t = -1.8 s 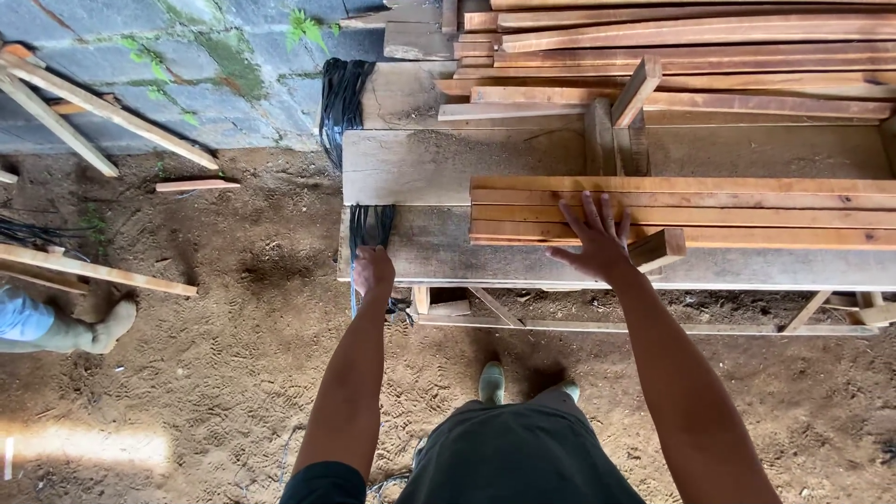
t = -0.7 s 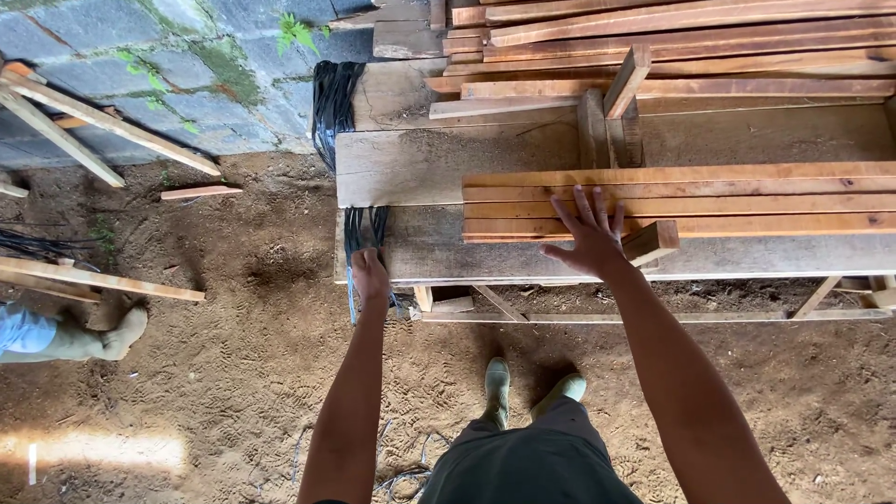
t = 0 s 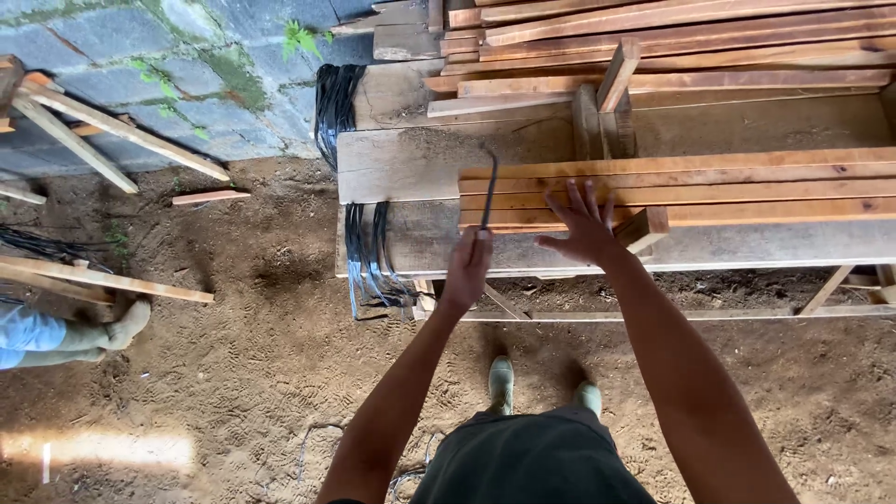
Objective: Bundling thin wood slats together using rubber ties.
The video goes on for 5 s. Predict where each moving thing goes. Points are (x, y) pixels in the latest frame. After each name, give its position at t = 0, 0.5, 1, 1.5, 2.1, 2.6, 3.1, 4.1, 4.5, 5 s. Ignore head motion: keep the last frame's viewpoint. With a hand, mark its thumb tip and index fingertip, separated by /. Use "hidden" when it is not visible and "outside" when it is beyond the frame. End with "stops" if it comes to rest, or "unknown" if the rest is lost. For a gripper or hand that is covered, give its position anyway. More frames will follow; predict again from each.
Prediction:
black rubber tie strip: (482, 231) (590, 248) (766, 301) (777, 282) (807, 200) (809, 161) (860, 133) (828, 111) (843, 129) (779, 168)
left hand: (482, 234)/(492, 244) (600, 251)/(605, 243) (687, 269)/(693, 267) (658, 248)/(661, 242) (706, 178)/(708, 175) (700, 113)/(709, 113) (806, 103)/(772, 76) (751, 119)/(745, 120) (788, 133)/(782, 124) (747, 178)/(719, 176)
right hand: (531, 238)/(544, 196) (602, 298)/(592, 266) (759, 303)/(755, 316) outside/(880, 324) outside (825, 174)/(820, 181) (854, 144)/(857, 149) outside (820, 130)/(813, 104) (759, 165)/(759, 164)

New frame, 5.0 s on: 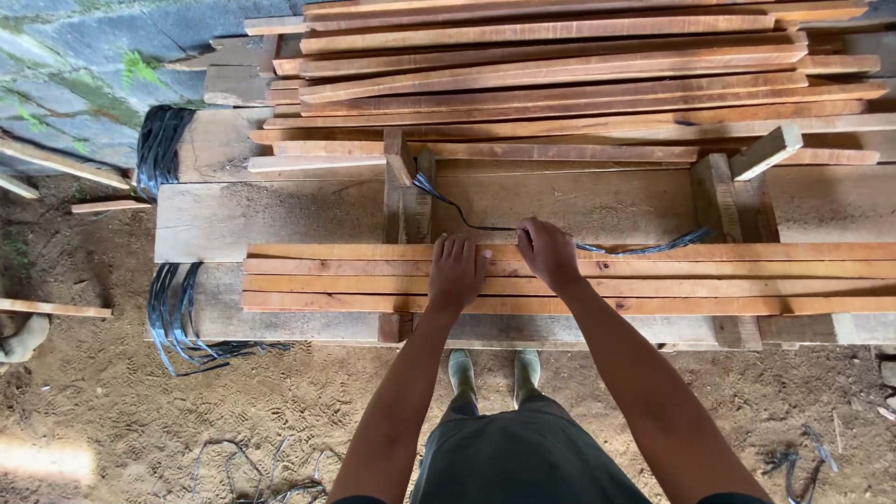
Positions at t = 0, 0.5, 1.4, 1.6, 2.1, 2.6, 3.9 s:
black rubber tie strip: (539, 235) (521, 234) (512, 229) (512, 232) (510, 234) (492, 236) (474, 282)
left hand: (488, 251)/(474, 244) (482, 247)/(476, 245) (495, 336)/(501, 338) (487, 337)/(498, 326) (500, 315)/(493, 307) (490, 327)/(492, 321) (465, 328)/(472, 325)
right hand: (520, 232)/(524, 229) (495, 223)/(499, 225) (486, 229)/(480, 228) (486, 233)/(481, 233) (492, 235)/(495, 244) (489, 239)/(490, 229) (478, 227)/(473, 223)

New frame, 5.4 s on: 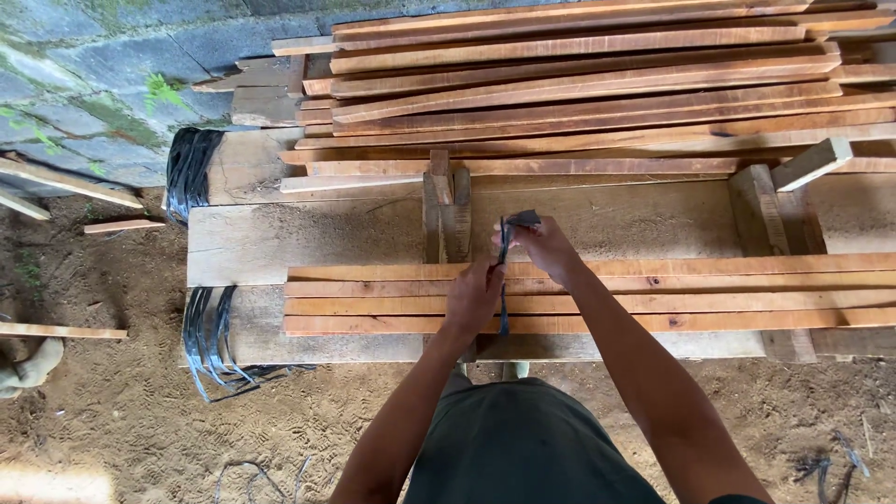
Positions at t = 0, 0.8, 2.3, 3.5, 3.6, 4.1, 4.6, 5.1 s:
right hand: (507, 231)/(500, 225) (508, 239)/(503, 231) (502, 250)/(507, 240) (498, 247)/(501, 251) (494, 246)/(497, 249) (508, 258)/(501, 258) (508, 257)/(506, 246) (511, 254)/(509, 255)

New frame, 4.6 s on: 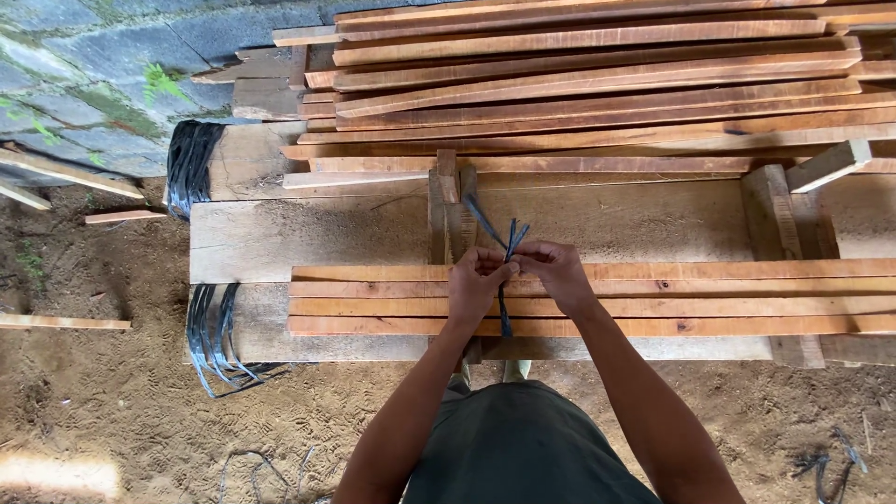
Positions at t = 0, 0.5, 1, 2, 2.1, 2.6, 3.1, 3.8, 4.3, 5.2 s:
black rubber tie strip: (504, 270) (508, 274) (517, 288) (505, 276) (508, 277) (509, 275) (507, 276) (518, 265) (510, 269) (510, 262)
left hand: (514, 265)/(502, 262) (518, 269)/(512, 267) (511, 273)/(515, 284) (504, 254)/(508, 254) (509, 256)/(509, 253) (516, 266)/(519, 258) (508, 263)/(508, 260) (507, 262)/(503, 273) (502, 259)/(497, 253) (503, 266)/(504, 277)
right hand: (515, 261)/(513, 249) (519, 257)/(516, 257) (531, 268)/(527, 267) (517, 273)/(521, 267) (517, 272)/(524, 266) (511, 250)/(521, 253) (524, 262)/(522, 252) (530, 218)/(537, 226) (529, 247)/(522, 234) (515, 222)/(521, 225)

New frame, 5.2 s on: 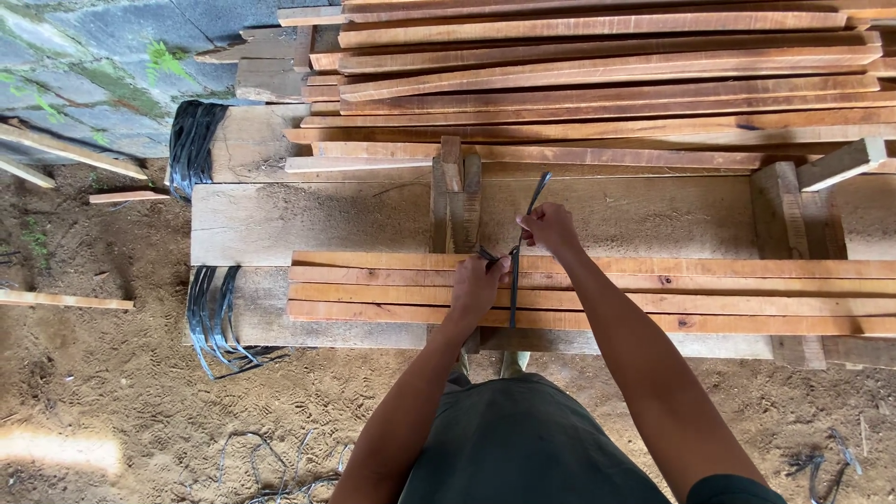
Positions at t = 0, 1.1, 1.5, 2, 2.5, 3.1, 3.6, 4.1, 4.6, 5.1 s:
left hand: (508, 263)/(508, 274) (501, 259)/(500, 271) (497, 244)/(499, 264) (503, 247)/(505, 272) (497, 246)/(501, 267) (487, 255)/(494, 281) (496, 241)/(500, 265) (490, 252)/(485, 276) (495, 243)/(492, 264) (489, 255)/(487, 277)
right hand: (521, 219)/(527, 222) (508, 214)/(511, 217) (518, 205)/(514, 211) (517, 207)/(520, 210) (514, 201)/(526, 211) (484, 218)/(497, 226) (493, 207)/(497, 222) (489, 205)/(494, 219) (480, 209)/(492, 221) (488, 193)/(493, 217)

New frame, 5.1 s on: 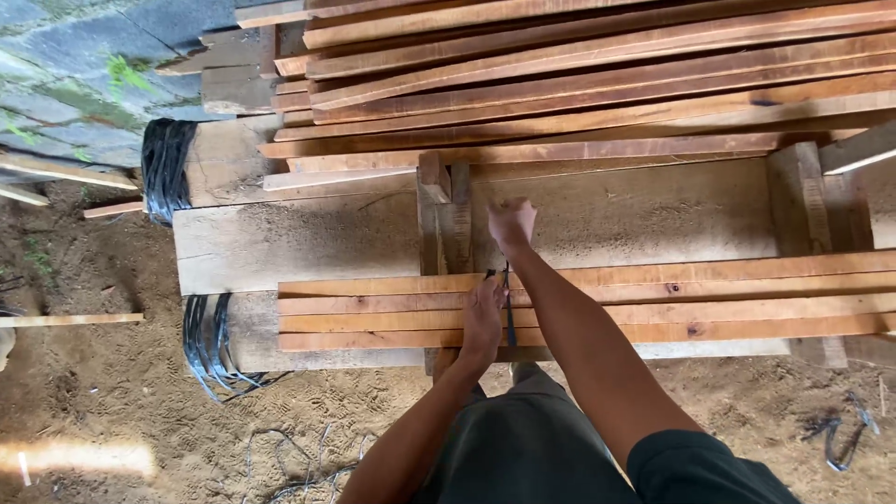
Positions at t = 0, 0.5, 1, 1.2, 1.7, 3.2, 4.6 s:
left hand: (491, 274)/(491, 299) (491, 270)/(493, 295) (499, 274)/(500, 304) (496, 272)/(497, 300) (496, 268)/(500, 295) (499, 268)/(498, 281) (513, 267)/(507, 289)
right hand: (487, 197)/(493, 223) (487, 216)/(492, 233) (493, 204)/(500, 226) (489, 209)/(493, 225) (489, 209)/(493, 227) (538, 200)/(537, 216) (528, 311)/(512, 278)

